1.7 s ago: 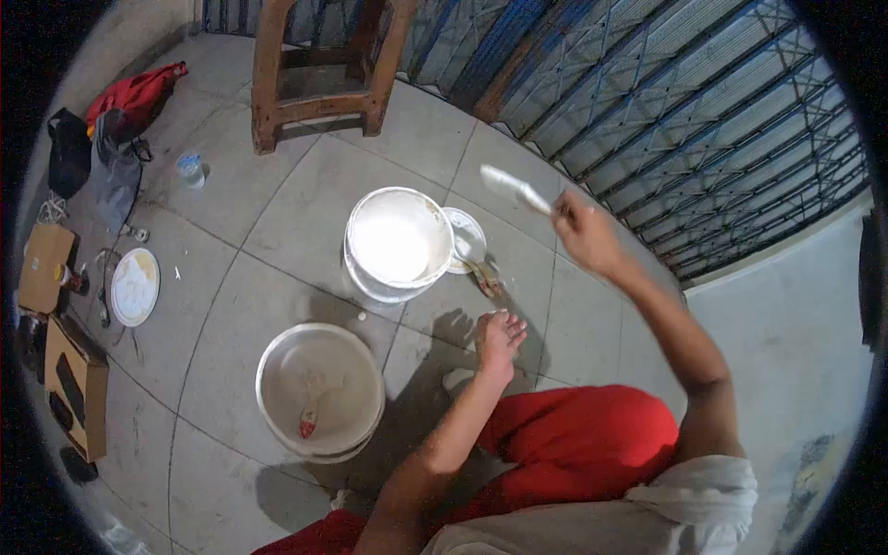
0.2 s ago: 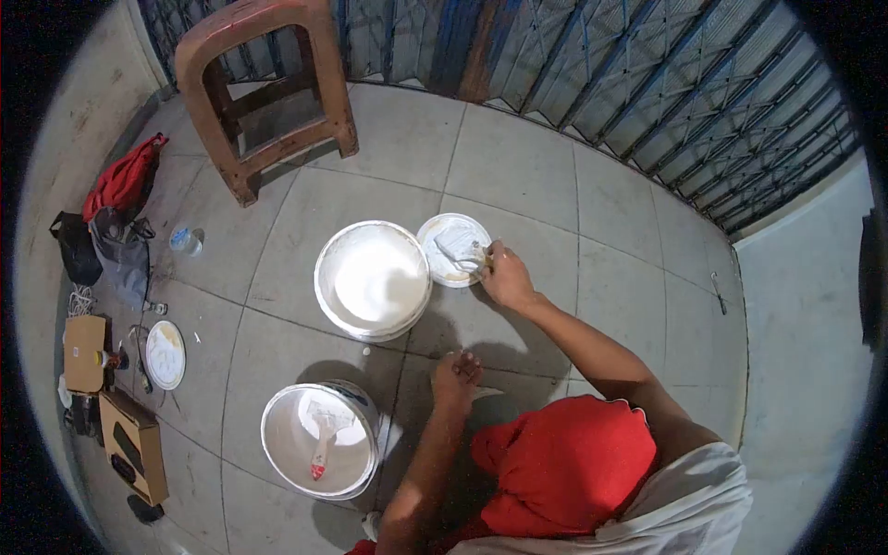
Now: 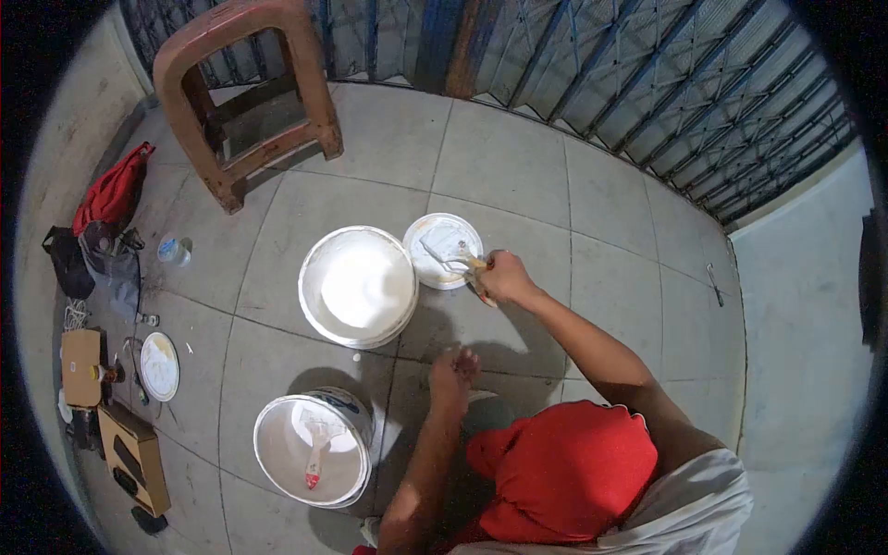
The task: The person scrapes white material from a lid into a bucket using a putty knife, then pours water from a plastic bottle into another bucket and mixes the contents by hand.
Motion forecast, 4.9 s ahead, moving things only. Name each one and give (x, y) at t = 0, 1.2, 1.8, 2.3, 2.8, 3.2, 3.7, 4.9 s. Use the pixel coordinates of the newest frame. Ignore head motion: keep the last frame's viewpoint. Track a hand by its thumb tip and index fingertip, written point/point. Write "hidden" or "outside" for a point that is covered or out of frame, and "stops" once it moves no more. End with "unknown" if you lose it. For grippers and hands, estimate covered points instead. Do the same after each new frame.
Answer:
white paint-covered brush with wooden handle: (458, 258) (480, 275) (502, 227) (512, 203) (474, 184) (331, 300) (389, 310) (324, 292)
brush with yellow and orange handle: (475, 284) (459, 275) (466, 266) (475, 288) stops
left hand: (450, 343)/(459, 344) (473, 280)/(467, 281) (480, 277)/(469, 271) (476, 308)/(470, 306) (369, 351)/(382, 335) (148, 455)/(151, 445) (145, 440)/(151, 423) (174, 410)/(184, 392)
right hand: (480, 265)/(489, 262) (484, 279)/(490, 269) (517, 245)/(522, 245) (531, 224)/(531, 233) (522, 209)/(512, 229) (380, 324)/(395, 335) (414, 299)/(416, 317) (365, 324)/(364, 295)

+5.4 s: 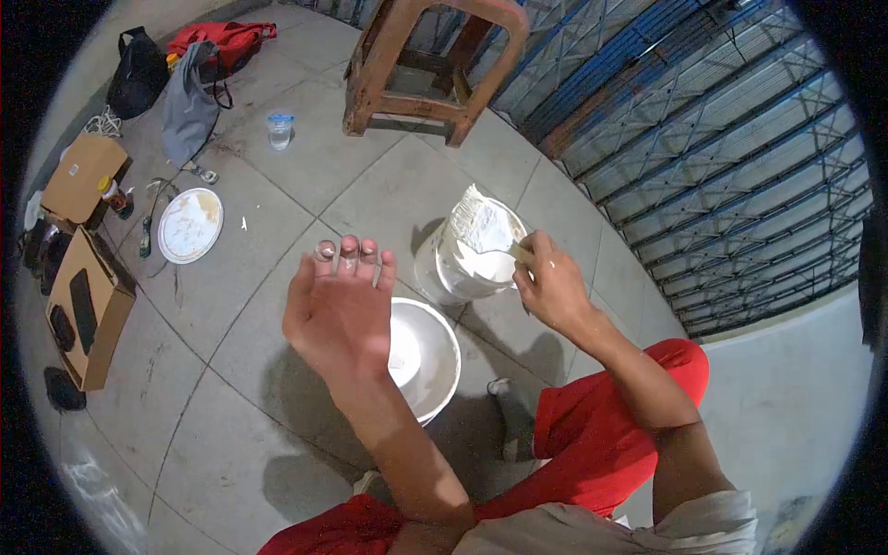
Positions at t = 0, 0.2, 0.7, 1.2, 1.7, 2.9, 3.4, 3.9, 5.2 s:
white paint-covered brush with wooden handle: (494, 233) (503, 244) (492, 313) (468, 290) (447, 270) (498, 231) (479, 232) (489, 259) (455, 277)
left hand: (301, 259)/(328, 244) (306, 254)/(334, 241) (320, 246)/(346, 233) (322, 251)/(348, 237) (294, 262)/(319, 252) (313, 254)/(339, 240) (321, 248)/(348, 233) (327, 248)/(355, 233) (334, 243)/(355, 237)
right hand: (521, 264)/(531, 245) (533, 284)/(542, 263) (529, 338)/(527, 320) (503, 330)/(499, 306) (465, 316)/(470, 282) (504, 260)/(520, 248) (492, 257)/(503, 243) (514, 280)/(520, 265) (483, 322)/(481, 301)

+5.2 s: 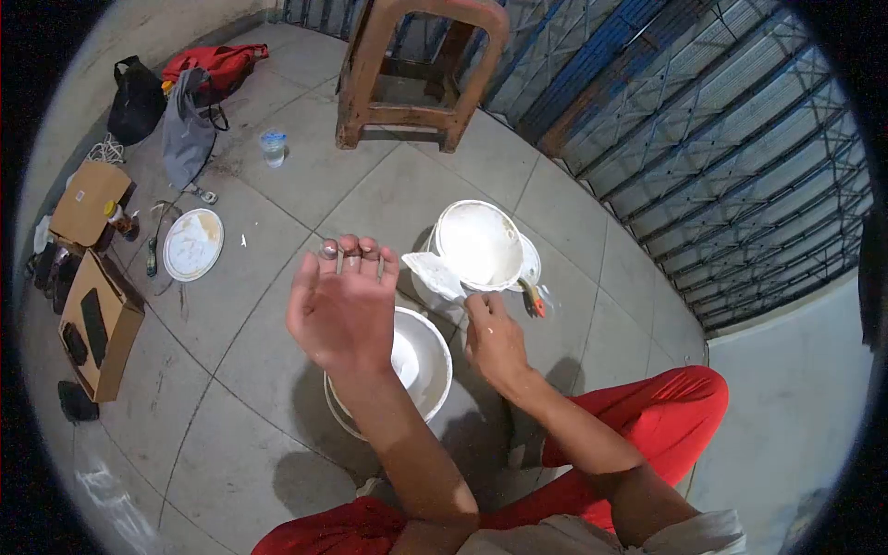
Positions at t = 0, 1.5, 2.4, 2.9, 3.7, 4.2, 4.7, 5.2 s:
white paint-covered brush with wooden handle: (444, 282) (507, 272) (478, 286) (514, 228) (450, 286) (486, 212) (504, 265) (511, 262)
left hand: (307, 254)/(327, 247) (322, 247)/(347, 238) (318, 251)/(342, 245) (255, 262)/(285, 239) (260, 273)/(284, 254) (263, 269)/(290, 243) (260, 267)/(289, 245) (315, 258)/(343, 251)
right hand: (475, 326)/(471, 305) (528, 303)/(538, 293) (511, 319)/(509, 304) (542, 245)/(552, 236) (510, 306)/(484, 285) (523, 230)/(514, 208) (526, 269)/(531, 261) (530, 261)/(531, 249)

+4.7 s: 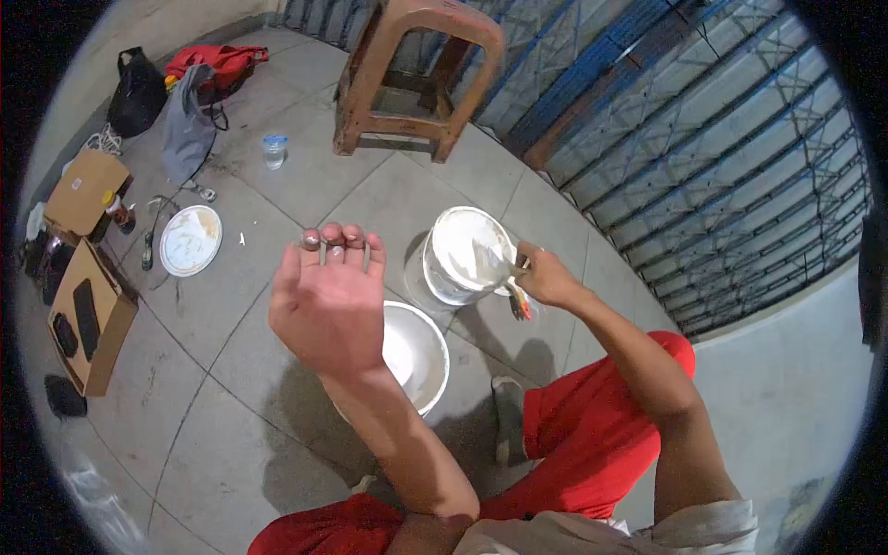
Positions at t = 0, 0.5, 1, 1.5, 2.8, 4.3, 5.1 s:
white paint-covered brush with wooden handle: (497, 265) (503, 262) (524, 252) (550, 252) hidden (508, 288) (508, 288)
left hand: (288, 248)/(316, 230) (344, 242)/(367, 238) (469, 250)/(483, 248) (539, 351)/(520, 352) (365, 302)/(381, 318) (366, 340)/(367, 353) (535, 387)/(514, 361)
right hand: (517, 269)/(521, 263) (520, 262)/(520, 252) (540, 274)/(542, 267) (558, 276)/(559, 271) (464, 246)/(430, 265) (398, 361)/(392, 355) (408, 355)/(396, 347)

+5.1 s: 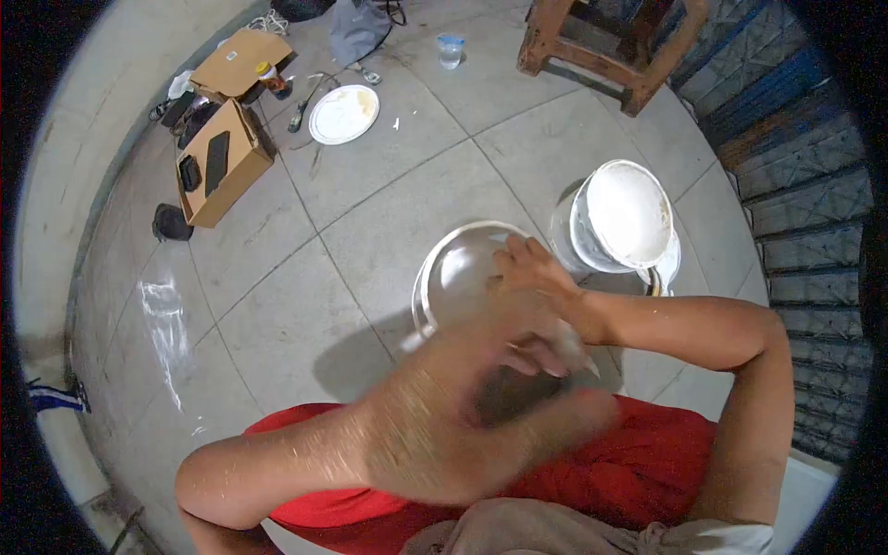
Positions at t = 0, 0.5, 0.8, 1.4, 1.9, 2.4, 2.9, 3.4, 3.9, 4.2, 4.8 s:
brush with red-tipped handle: hidden (480, 290) (478, 292) (478, 293) (476, 282) (474, 270) (491, 255) stops
left hand: (584, 407)/(584, 356) (607, 499)/(617, 419) (604, 509)/(615, 420) (630, 539)/(632, 423) (431, 263)/(473, 222) (423, 212)/(441, 219) (400, 203)/(412, 219) (415, 206)/(425, 218) (440, 213)/(444, 224) (445, 218)/(446, 231) (433, 222)/(444, 245)
right hand: (510, 291)/(502, 278) (511, 293)/(502, 284) (510, 296)/(500, 286) (510, 294)/(502, 284) (509, 293)/(495, 278) (510, 271)/(508, 257) (536, 222)/(517, 232) (540, 277)/(529, 270) (547, 244)/(537, 244) (547, 239)/(537, 235) (542, 220)/(531, 234)

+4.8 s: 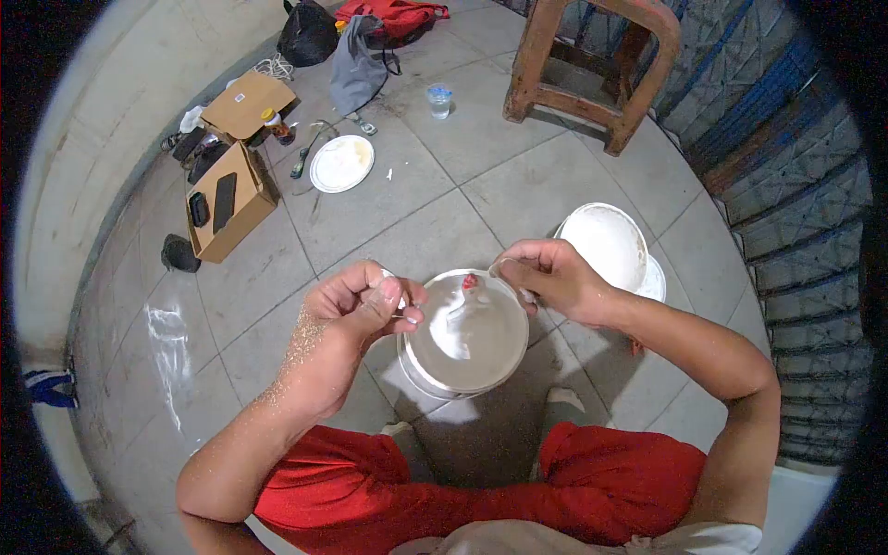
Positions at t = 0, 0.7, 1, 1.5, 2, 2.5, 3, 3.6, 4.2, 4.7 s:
clear plastic water cup with blue label: (440, 101) (440, 101) (440, 101) (433, 101) (449, 123) (576, 234) (523, 313) (469, 333) (465, 316) (502, 325)
left hand: (395, 276)/(405, 294) (372, 196)/(368, 227) (399, 247)/(384, 231) (392, 242)/(375, 221) (402, 247)/(377, 228) (464, 259)/(464, 277) (491, 366)/(484, 287) (490, 366)/(482, 314) (490, 355)/(481, 300) (464, 348)/(482, 300)
right hand: (502, 268)/(494, 281) (512, 168)/(511, 176) (487, 136)/(496, 136) (425, 103)/(448, 84) (434, 139)/(460, 94) (553, 275)/(575, 163) (510, 357)/(524, 246) (503, 300)/(507, 267) (503, 357)/(499, 272) (494, 371)/(493, 286)

